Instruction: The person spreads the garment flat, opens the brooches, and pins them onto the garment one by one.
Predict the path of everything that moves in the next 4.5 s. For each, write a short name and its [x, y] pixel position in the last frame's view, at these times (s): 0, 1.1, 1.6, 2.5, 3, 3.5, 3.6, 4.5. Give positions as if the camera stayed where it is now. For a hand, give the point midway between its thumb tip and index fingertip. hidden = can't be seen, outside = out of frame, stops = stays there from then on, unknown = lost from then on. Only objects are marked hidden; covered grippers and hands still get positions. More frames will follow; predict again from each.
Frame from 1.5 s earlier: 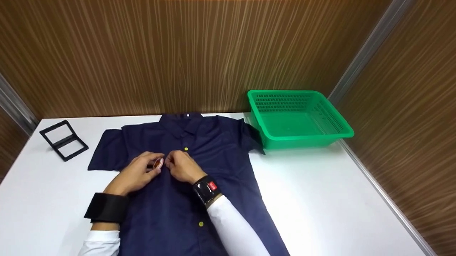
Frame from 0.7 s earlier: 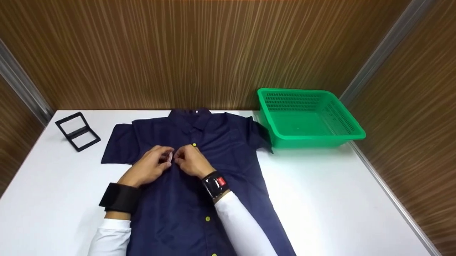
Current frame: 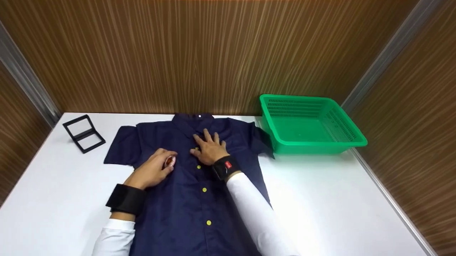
right hand: [197, 141] [192, 146] [184, 148] [185, 157] [187, 157] [185, 153] [185, 152] unknown

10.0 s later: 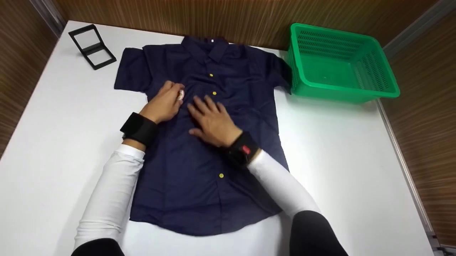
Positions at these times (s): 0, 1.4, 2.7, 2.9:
right hand: [194, 115] [199, 95] [197, 91] [198, 89]

